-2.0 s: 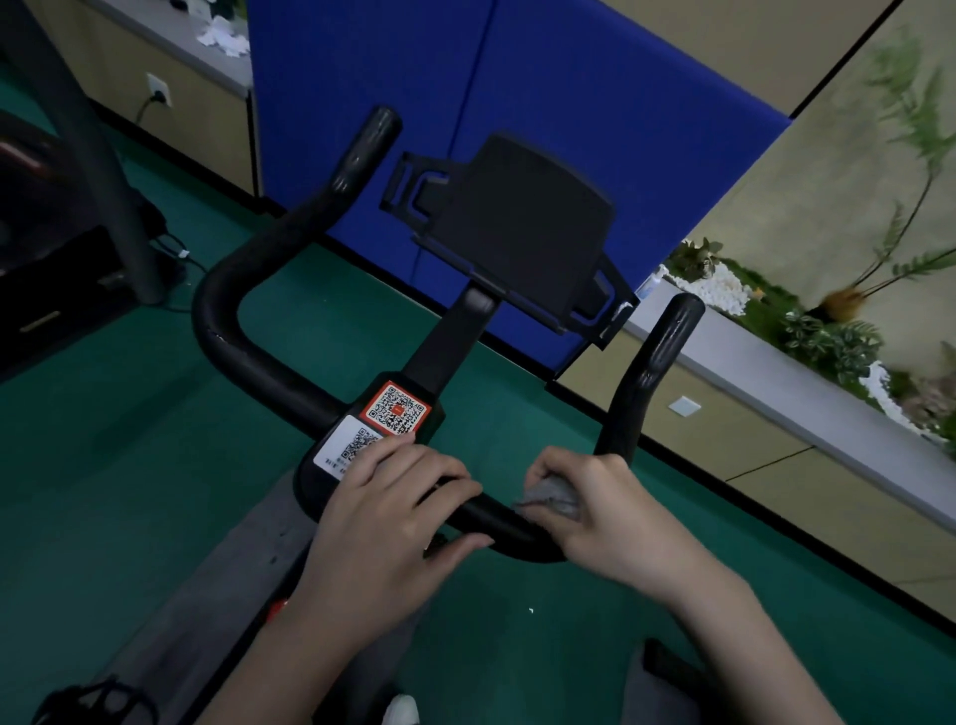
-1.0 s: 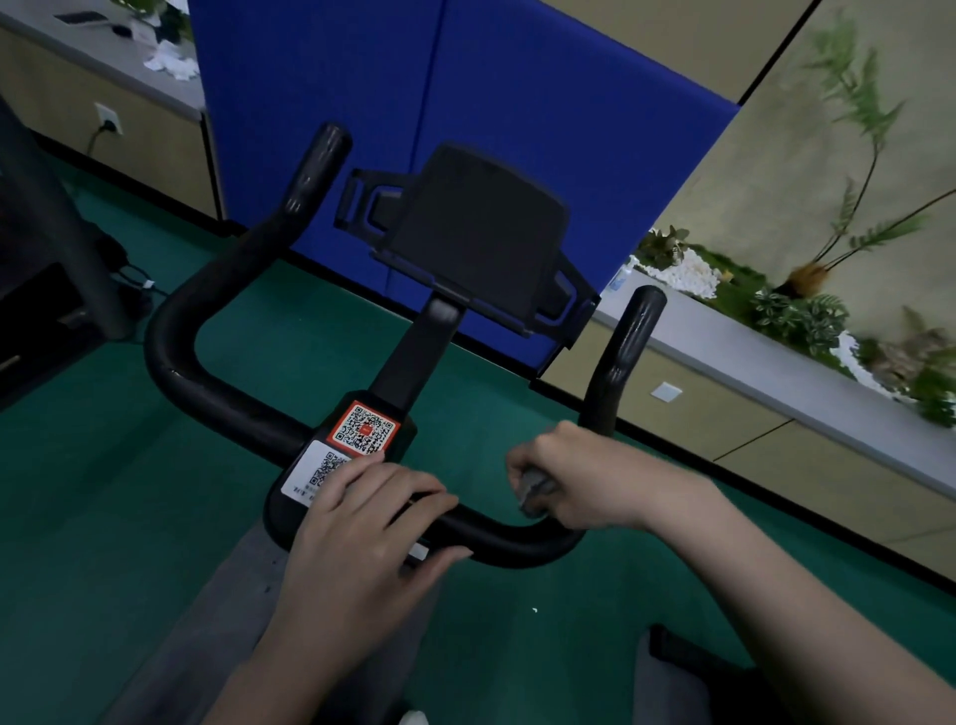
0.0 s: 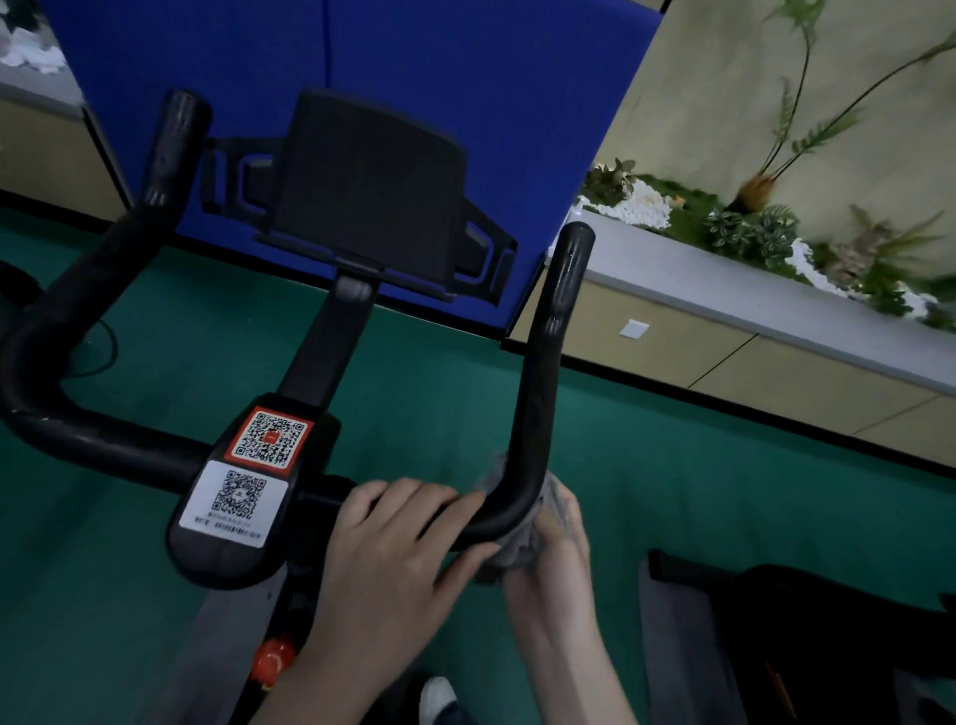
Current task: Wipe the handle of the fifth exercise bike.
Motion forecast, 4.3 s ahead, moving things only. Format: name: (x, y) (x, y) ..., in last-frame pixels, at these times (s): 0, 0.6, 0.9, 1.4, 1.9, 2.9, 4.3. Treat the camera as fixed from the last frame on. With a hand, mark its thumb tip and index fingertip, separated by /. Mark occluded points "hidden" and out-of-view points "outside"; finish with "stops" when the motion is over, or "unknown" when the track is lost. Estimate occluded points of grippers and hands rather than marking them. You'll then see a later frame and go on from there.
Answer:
gray cleaning cloth: (521, 528) (540, 523) (572, 470) (568, 379) (512, 394) (551, 377) (536, 448)
left hand: (489, 532)/(474, 499) (510, 522)/(477, 490) (530, 487)/(507, 465) (540, 487)/(516, 464) (551, 486)/(524, 458) (546, 488)/(519, 459) (567, 429)/(531, 402)
right hand: (522, 494)/(524, 469) (555, 476)/(543, 459) (552, 456)/(539, 437) (545, 386)/(542, 373) (492, 414)/(496, 421) (538, 384)/(526, 372) (540, 419)/(514, 410)

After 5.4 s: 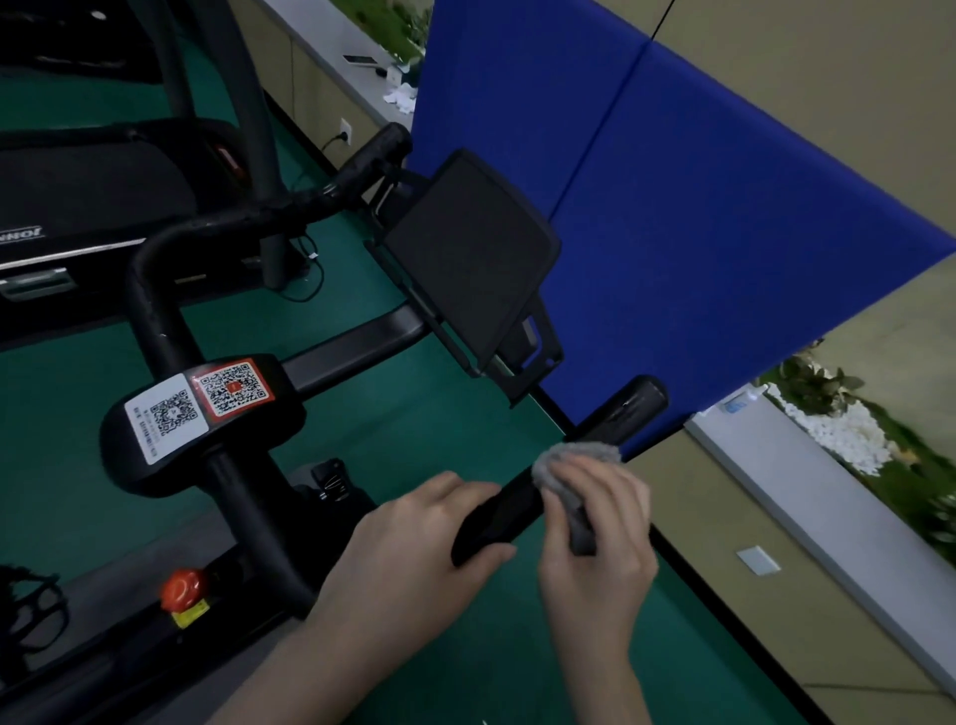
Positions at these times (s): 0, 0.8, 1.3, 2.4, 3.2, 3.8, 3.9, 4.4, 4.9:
gray cleaning cloth: (572, 481) (514, 451) (560, 416) (629, 473) (584, 497) (674, 391) (643, 382) (605, 397) (596, 429)
left hand: (523, 542)/(509, 480) (515, 537)/(500, 485) (522, 535)/(507, 461) (549, 523)/(548, 469) (578, 499)/(565, 435) (573, 485)/(571, 437) (575, 488)/(569, 441) (573, 491)/(570, 446) (549, 507)/(547, 450)
right hand: (554, 482)/(552, 464) (502, 452)/(508, 450) (544, 420)/(543, 412) (620, 451)/(639, 442) (601, 439)/(574, 428) (652, 388)/(639, 364) (625, 379)/(609, 369) (606, 399)/(594, 399) (580, 472)/(567, 457)

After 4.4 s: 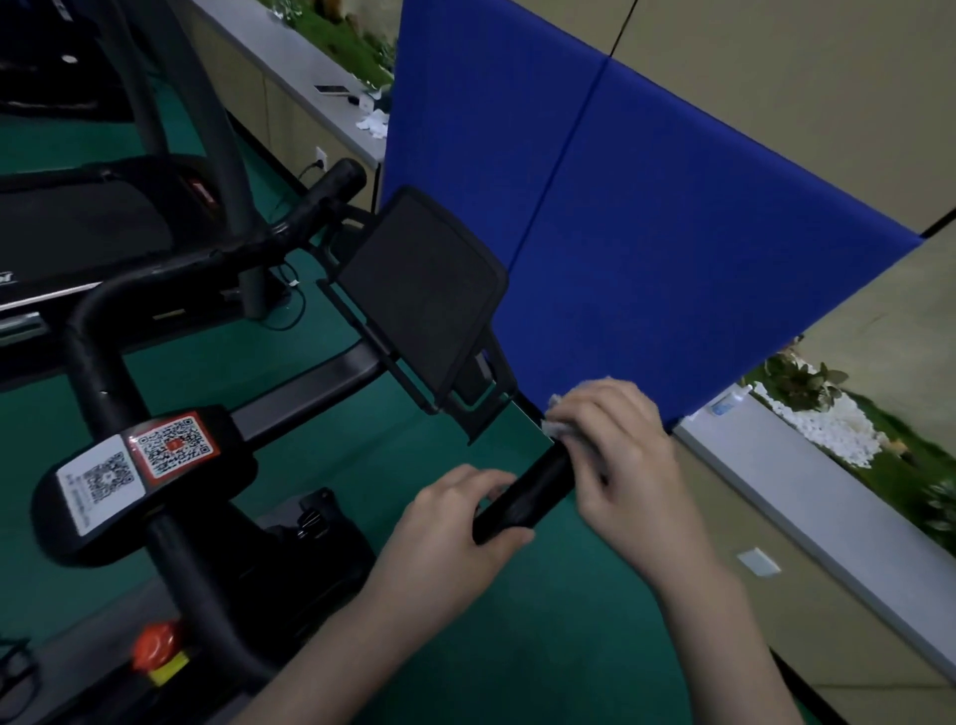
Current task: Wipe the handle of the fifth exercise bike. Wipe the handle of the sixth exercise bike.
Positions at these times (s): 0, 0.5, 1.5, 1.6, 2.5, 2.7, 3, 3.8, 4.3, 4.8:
gray cleaning cloth: (562, 425) (555, 458) outside outside (903, 609) (873, 531) (818, 441) (675, 312) (581, 245) (490, 186)
left hand: (536, 524)/(532, 476) (510, 545)/(507, 483) outside outside (754, 551)/(727, 507) (736, 498)/(709, 461) (706, 439)/(676, 412) (607, 341)/(576, 326) (521, 293)/(491, 289) (453, 242)/(422, 244)
right hand: (563, 427)/(551, 427) (542, 504)/(527, 490) outside outside (897, 587)/(901, 581) (865, 513)/(869, 508) (809, 431)/(812, 424) (665, 305)/(667, 297) (571, 241)/(570, 234) (482, 183)/(478, 178)

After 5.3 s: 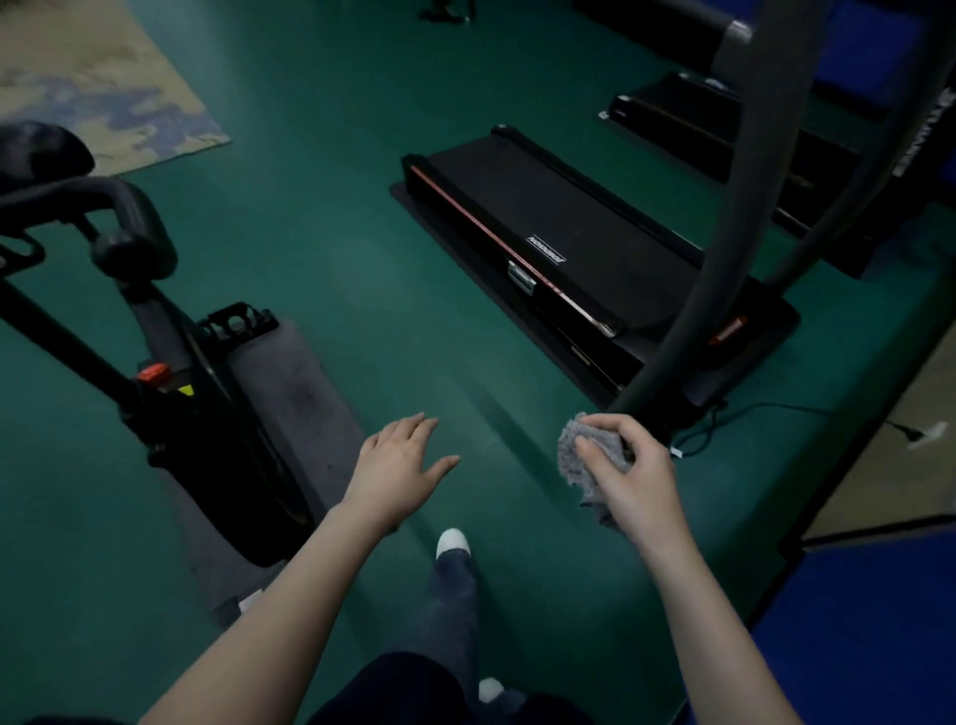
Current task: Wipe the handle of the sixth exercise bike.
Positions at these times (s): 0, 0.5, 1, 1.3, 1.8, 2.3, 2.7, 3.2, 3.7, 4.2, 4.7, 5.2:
gray cleaning cloth: (590, 460) (491, 282) (419, 206) (407, 168) (322, 126) (187, 105) (86, 119) outside outside (45, 145) (102, 191) (125, 241)
left hand: (456, 450)/(433, 409) (406, 328)/(379, 306) (360, 275)/(322, 267) (349, 244)/(308, 242) (278, 206)/(238, 211) (190, 195)/(148, 210) (148, 207)/(105, 231) (118, 160)/(114, 251) (164, 180)/(183, 256) (146, 206)/(163, 256) (138, 266)/(133, 263) (143, 266)/(145, 249)
right hand: (577, 442)/(580, 429) (479, 277)/(478, 266) (406, 205)/(402, 194) (397, 169)/(392, 156) (312, 127)/(305, 117) (177, 108)/(168, 99) (74, 125)/(64, 118) outside outside (61, 154)/(48, 146) (130, 195)/(129, 193) (97, 234)/(124, 251)

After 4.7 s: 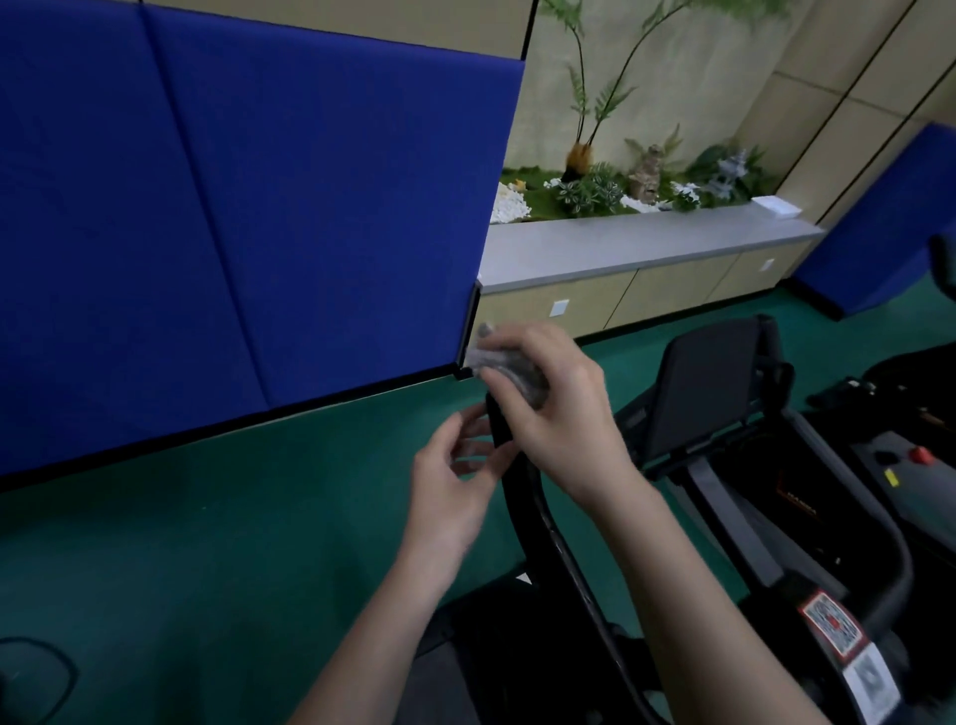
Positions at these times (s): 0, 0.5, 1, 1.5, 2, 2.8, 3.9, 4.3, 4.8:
gray cleaning cloth: (505, 366) (504, 394) (533, 475) (495, 417) (491, 478) hidden (534, 443) (545, 501) (573, 541)
left hand: (517, 443)/(505, 405) (517, 449)/(498, 409) (506, 460)/(491, 433) (516, 504)/(519, 482) (520, 515)/(520, 505) (523, 518)/(525, 504) (524, 521)/(517, 504) (510, 510)/(506, 497) (543, 482)/(542, 463)
right hand: (488, 372)/(481, 354) (512, 371)/(497, 373) (526, 473)/(528, 460) (501, 436)/(484, 419) (500, 501)/(488, 505) (473, 468)/(484, 456) (530, 406)/(490, 429) (538, 451)/(523, 469) (559, 533)/(561, 518)

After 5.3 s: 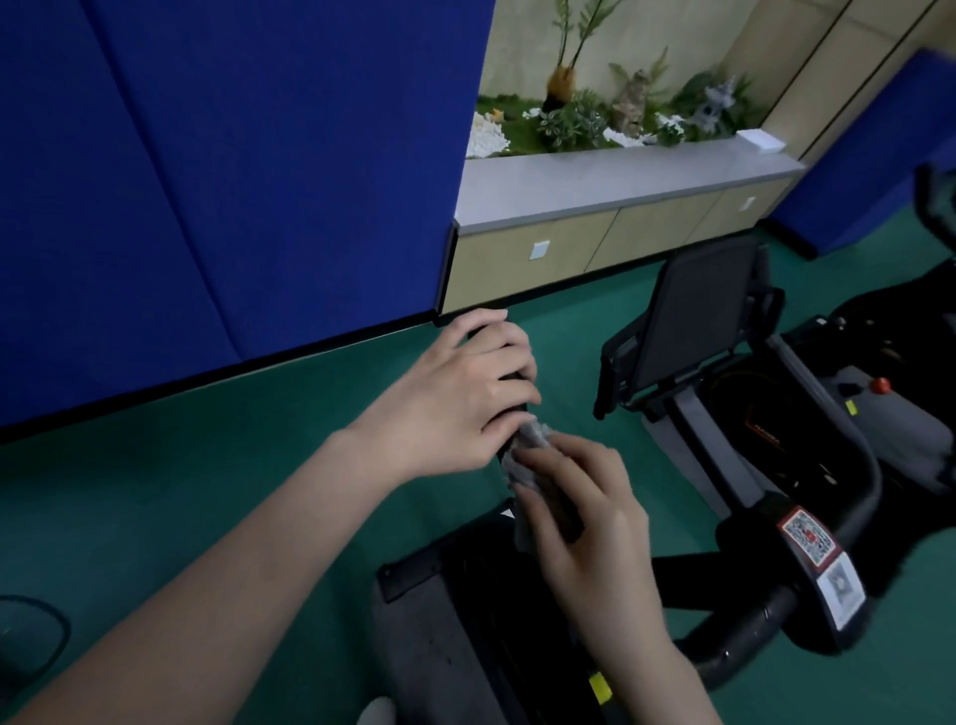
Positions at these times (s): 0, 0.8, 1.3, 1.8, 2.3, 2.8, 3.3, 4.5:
gray cleaning cloth: (530, 466) (602, 552) (598, 560) (602, 594) (501, 580) (457, 490) (454, 491) (589, 560)
left hand: (532, 409)/(533, 403) (537, 409)/(529, 407) (531, 408)/(529, 405) (530, 406)/(525, 406) (528, 404)/(520, 402) (527, 406)/(524, 397) (525, 403)/(522, 397) (555, 486)/(557, 472)
right hand: (521, 482)/(520, 451) (571, 483)/(550, 509) (588, 550)/(597, 537) (584, 589)/(616, 593) (550, 598)/(555, 568) (482, 480)/(506, 480) (481, 460)/(497, 471) (560, 563)/(588, 543)

